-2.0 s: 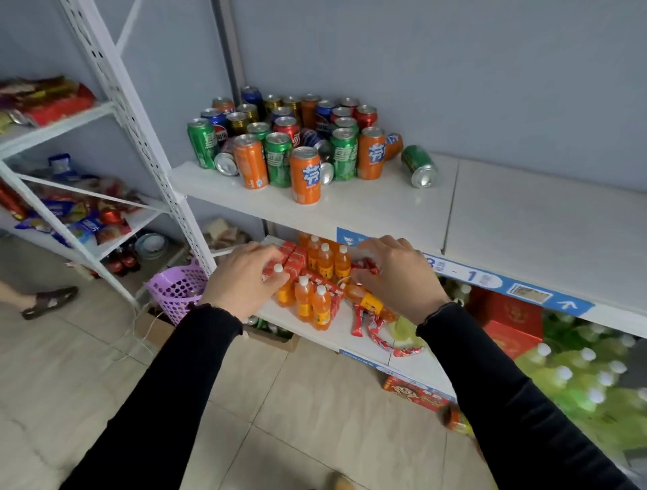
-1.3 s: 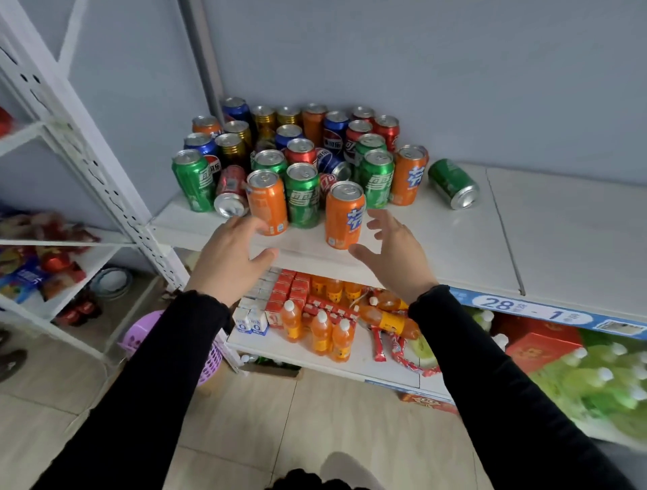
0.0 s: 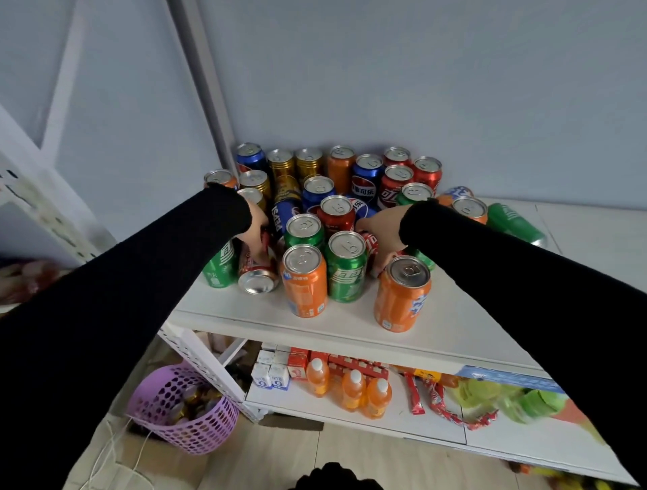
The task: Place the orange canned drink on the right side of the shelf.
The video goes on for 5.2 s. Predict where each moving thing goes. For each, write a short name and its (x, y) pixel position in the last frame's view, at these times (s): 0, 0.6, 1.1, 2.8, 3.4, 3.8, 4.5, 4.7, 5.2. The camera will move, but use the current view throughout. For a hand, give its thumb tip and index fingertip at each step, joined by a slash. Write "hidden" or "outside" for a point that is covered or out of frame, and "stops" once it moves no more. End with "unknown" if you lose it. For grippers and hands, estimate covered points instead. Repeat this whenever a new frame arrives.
red Coca-Cola can: (258, 266) (259, 247) stops
red Coca-Cola can: (369, 248) (377, 239) (382, 243) stops
blue Pepsi can: (360, 209) (360, 209) (360, 209) hidden (358, 204) (362, 202) (373, 209) stops
left hand: (265, 264)/(260, 238) (276, 258)/(269, 215) (255, 251)/(241, 231) (299, 222)/(264, 202) (301, 217)/(287, 192) (285, 207)/(275, 195) (278, 170)/(281, 160) (285, 171)/(283, 157) (292, 189)/(282, 178)
right hand: (370, 274)/(357, 232) (373, 256)/(375, 207) (370, 232)/(390, 215) unknown

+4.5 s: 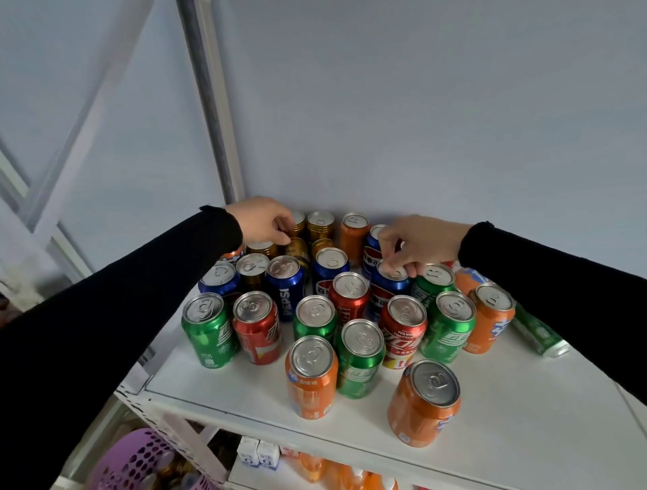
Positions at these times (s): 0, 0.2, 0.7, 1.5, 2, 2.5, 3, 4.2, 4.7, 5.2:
left hand: (289, 240)/(293, 228) (296, 238)/(294, 222) (302, 255)/(291, 242) (295, 258)/(291, 243) (298, 262)/(294, 247) (298, 263)/(297, 241) (298, 253)/(295, 233) (346, 234)/(355, 210) (456, 253)/(464, 231) (490, 287)/(496, 254)
right hand: (384, 267)/(393, 262) (337, 225)/(337, 222) (339, 246)/(336, 244) (339, 252)/(309, 235) (334, 263)/(305, 245) (338, 258)/(313, 241) (346, 259)/(323, 236) (424, 222)/(418, 213) (538, 278)/(526, 263) (528, 320)/(515, 277)

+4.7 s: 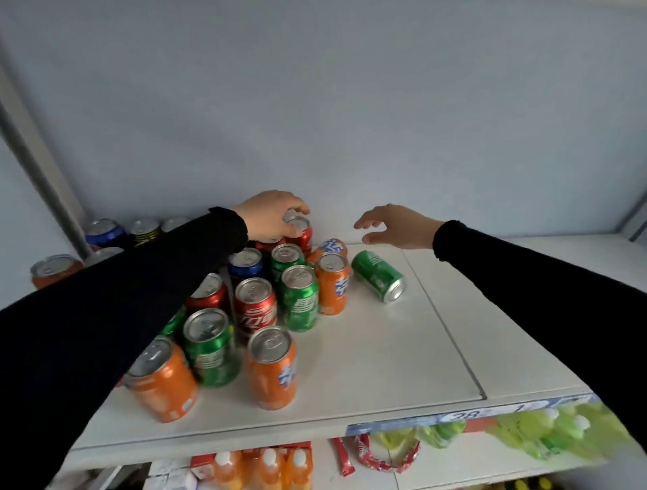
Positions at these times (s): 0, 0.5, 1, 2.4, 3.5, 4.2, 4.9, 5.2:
orange Fanta can: (161, 380) (161, 380) (161, 380) (161, 380) (161, 380) (165, 378) (220, 383) (398, 352)
orange Fanta can: (272, 367) (272, 367) (272, 367) (272, 367) (272, 367) (279, 358) (337, 356) (494, 368)
green Sprite can: (378, 276) (382, 275) (383, 265) (366, 264) stops
left hand: (299, 232)/(305, 212) (340, 256)/(345, 229) (342, 260)/(340, 232) (331, 252)/(333, 221) (184, 367)/(174, 310) (185, 393)/(136, 358) (257, 405)/(210, 372) (436, 385)/(398, 330)
right hand: (364, 240)/(357, 230) (368, 276)/(361, 244) (374, 276)/(377, 239) (362, 279)/(362, 236) (286, 375)/(292, 319) (252, 401)/(281, 351) (317, 387)/(341, 351) (474, 397)/(500, 366)

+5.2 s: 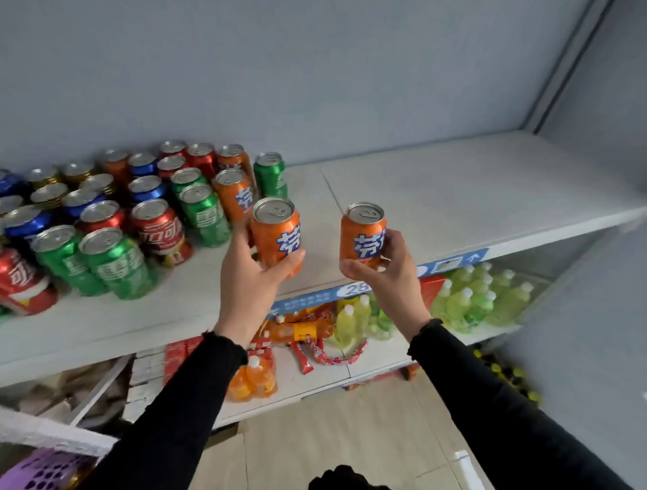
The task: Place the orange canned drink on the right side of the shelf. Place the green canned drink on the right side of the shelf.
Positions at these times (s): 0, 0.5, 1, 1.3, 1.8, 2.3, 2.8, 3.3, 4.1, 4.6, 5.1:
orange Fanta can: (277, 236) (494, 197) (535, 157) (526, 143) (518, 125) (511, 126) stops
orange Fanta can: (362, 238) (582, 224) (591, 166) (572, 135) (539, 123) (544, 117) (541, 122) stops
green Sprite can: (271, 177) (271, 177) (271, 177) (271, 177) (271, 177) (271, 177) (271, 177) (271, 177) (271, 177) (273, 178) (311, 172)
green Sprite can: (205, 215) (205, 215) (205, 215) (205, 215) (205, 215) (205, 215) (205, 215) (205, 215) (205, 215) (211, 213) (250, 185)
left hand: (303, 253)/(268, 215) (522, 205)/(497, 171) (561, 159)/(546, 135) (548, 146)/(537, 125) (541, 127)/(524, 108) (534, 129)/(518, 101) (493, 159)/(483, 142) (399, 222)/(381, 201) (235, 221)/(204, 183) (225, 223)/(192, 183) (265, 200)/(243, 159)
right hand: (344, 263)/(369, 237) (569, 245)/(589, 221) (582, 179)/(599, 165) (564, 147)/(579, 135) (534, 136)/(545, 123) (537, 133)/(547, 115) (531, 155)/(529, 136) (437, 215)/(428, 190) (302, 203)/(301, 174) (270, 202)/(273, 180) (302, 195)/(311, 179)

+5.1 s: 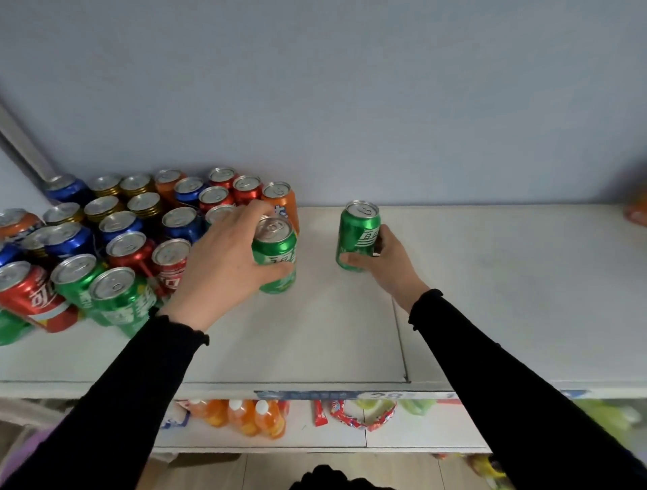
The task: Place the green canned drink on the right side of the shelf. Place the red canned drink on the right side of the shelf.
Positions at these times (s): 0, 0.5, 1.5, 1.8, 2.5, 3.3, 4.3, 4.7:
green Sprite can: (358, 235) (530, 274) (627, 220) (610, 202) (600, 200) (609, 198) stops
green Sprite can: (275, 255) (449, 262) (612, 221) (601, 204) (596, 199) stops
red Coca-Cola can: (173, 263) (173, 263) (173, 263) (173, 263) (173, 263) (173, 263) (173, 263) (183, 273)
left hand: (291, 271)/(276, 219) (466, 283)/(464, 229) (632, 235)/(627, 199) (619, 215)/(615, 183) (612, 216)/(593, 170) (481, 336)/(463, 312) (129, 383)/(106, 351) (40, 322)/outside
right hand: (342, 258)/(359, 238) (514, 298)/(534, 280) (628, 236)/outside (617, 218)/(645, 206) (638, 228)/(646, 212) (534, 323)/(516, 295) (221, 330)/(232, 286) (180, 305)/(204, 262)

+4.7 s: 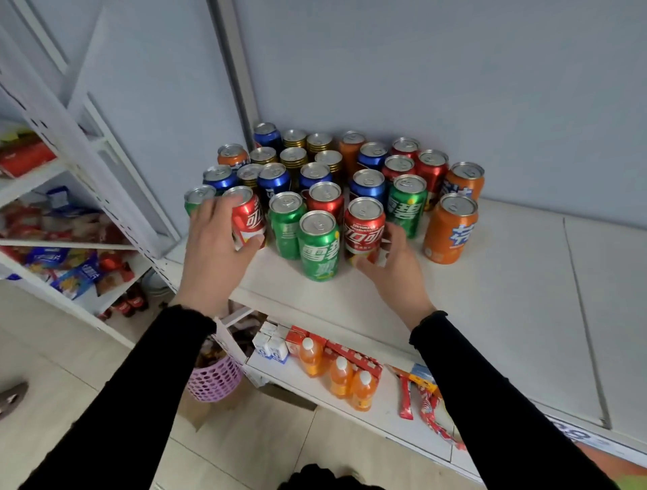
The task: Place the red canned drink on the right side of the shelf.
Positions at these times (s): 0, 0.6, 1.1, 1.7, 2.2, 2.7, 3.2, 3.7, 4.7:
red Coca-Cola can: (246, 216) (250, 220) (284, 215) outside outside outside outside outside outside
red Coca-Cola can: (364, 230) (365, 231) (397, 250) outside outside outside outside outside outside
left hand: (259, 239)/(240, 203) (259, 229)/(239, 196) (301, 216)/(304, 169) outside outside outside outside outside (557, 335)/(543, 301)
right hand: (355, 259)/(381, 226) (343, 253)/(378, 227) (370, 270)/(414, 246) outside outside outside outside outside (625, 346)/(613, 316)

